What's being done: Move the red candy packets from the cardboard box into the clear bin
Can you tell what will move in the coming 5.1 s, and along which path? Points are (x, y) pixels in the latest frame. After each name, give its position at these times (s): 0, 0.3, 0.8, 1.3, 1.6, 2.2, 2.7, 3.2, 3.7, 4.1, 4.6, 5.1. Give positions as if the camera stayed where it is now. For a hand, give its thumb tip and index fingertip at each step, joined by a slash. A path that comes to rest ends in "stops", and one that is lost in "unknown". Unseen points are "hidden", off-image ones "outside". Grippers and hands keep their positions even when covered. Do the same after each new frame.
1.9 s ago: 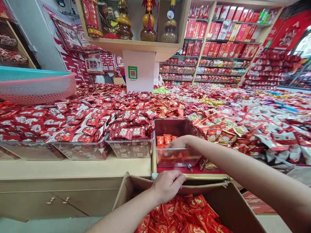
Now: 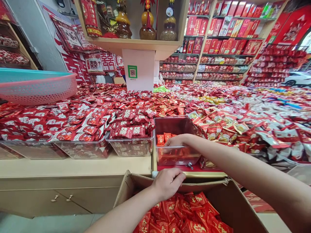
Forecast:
red candy packet with gold lettering: hidden hidden hidden hidden (186, 186) (187, 178) (184, 179) (184, 182) (205, 135) (185, 140) hidden hidden
left hand: (184, 174)/(184, 181) (184, 174)/(184, 181) (187, 205)/(185, 205) (187, 189)/(190, 189) (192, 194)/(190, 174) (184, 170)/(182, 170) (184, 176)/(182, 170) (188, 191)/(191, 178) (184, 176)/(184, 172) (183, 179)/(185, 176) stops
right hand: (164, 155)/(168, 156) (165, 153)/(169, 154) outside (187, 204)/(181, 202) (191, 185)/(188, 185) (198, 169)/(197, 175) (195, 189)/(190, 185) (190, 190)/(185, 167) (210, 139)/(212, 136) (194, 144)/(190, 143) (189, 158)/(187, 153) (172, 149)/(173, 151)

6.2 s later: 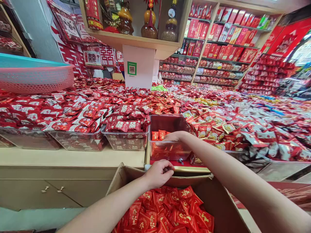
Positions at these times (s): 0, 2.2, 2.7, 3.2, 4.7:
red candy packet with gold lettering: hidden hidden hidden (174, 175) (177, 187)
left hand: (173, 171)/(175, 171) (172, 173)/(174, 172) (174, 173)/(175, 172) (177, 167)/(178, 163) (177, 200)/(174, 188)

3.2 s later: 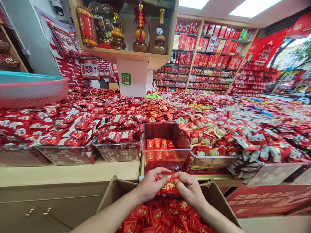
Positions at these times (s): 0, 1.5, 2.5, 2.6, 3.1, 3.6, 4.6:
red candy packet with gold lettering: (169, 186) (173, 200) hidden hidden hidden hidden hidden
red candy packet with gold lettering: hidden hidden hidden hidden (175, 208) (178, 192) (185, 153)
left hand: (171, 178)/(172, 173) (173, 216)/(170, 202) outside/(148, 232) outside/(148, 231) (172, 222)/(166, 216) (177, 200)/(174, 211) (170, 183)/(170, 177)
right hand: (176, 180)/(183, 190) (175, 199)/(181, 201) unknown

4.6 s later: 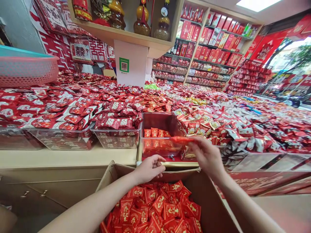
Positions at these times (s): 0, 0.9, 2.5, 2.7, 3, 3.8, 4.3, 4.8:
right hand: (190, 144)/(187, 139) (172, 147)/(175, 144) (162, 148)/(167, 149) (164, 148)/(168, 150) (162, 148)/(168, 148) (165, 147)/(169, 147) (163, 147)/(168, 147) (158, 128)/(159, 130)

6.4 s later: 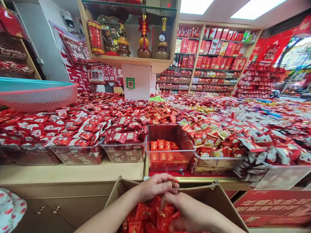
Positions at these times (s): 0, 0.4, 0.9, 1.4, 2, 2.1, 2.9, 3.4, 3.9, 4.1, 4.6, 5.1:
red candy packet with gold lettering: hidden (179, 198) (180, 180) (177, 189) (180, 195) (180, 192) (164, 135) (154, 147) stops
red candy packet with gold lettering: hidden (168, 192) (163, 186) (165, 185) (160, 192) (160, 193) (167, 192) (169, 196) (169, 195) (169, 195) (169, 189) (173, 184)
left hand: (173, 187)/(179, 183) (173, 209)/(180, 177) (176, 186)/(175, 175) (176, 189)/(174, 184) (175, 188)/(173, 179) (175, 187)/(173, 182) (167, 188)/(175, 187) (168, 195)/(175, 192) (169, 194)/(174, 192) (171, 193)/(174, 191) (170, 175)/(171, 171) (175, 187)/(173, 177)
right hand: (174, 231)/(164, 214) (177, 197)/(171, 181) (181, 176)/(178, 172) (180, 198)/(177, 189) (178, 186)/(178, 186) (178, 184)/(178, 182) (164, 136)/(163, 130) (158, 153)/(153, 150) (158, 155)/(156, 152) (158, 149)/(157, 145) (174, 187)/(179, 192) (179, 180)/(180, 182)

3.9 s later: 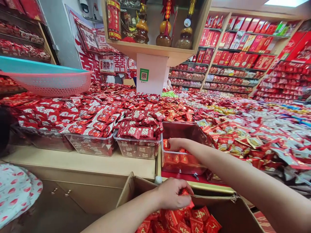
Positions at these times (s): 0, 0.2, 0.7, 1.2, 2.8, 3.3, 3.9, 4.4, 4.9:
red candy packet with gold lettering: (187, 200) (186, 199) (188, 194) (193, 189) (182, 145) (180, 146) hidden hidden hidden
left hand: (187, 199)/(192, 197) (189, 199)/(192, 195) (191, 179)/(190, 174) (197, 193)/(191, 181) (189, 198)/(192, 197) (190, 198)/(193, 197) (190, 199)/(194, 197) (189, 199)/(194, 197) (191, 197)/(195, 196)
right hand: (172, 154)/(169, 150) (173, 147)/(172, 143) (195, 193)/(200, 198) (202, 187)/(200, 188) (180, 145)/(180, 144) (176, 145)/(180, 146) (179, 151)/(177, 149) (170, 146)/(167, 147) (169, 149)/(168, 147)

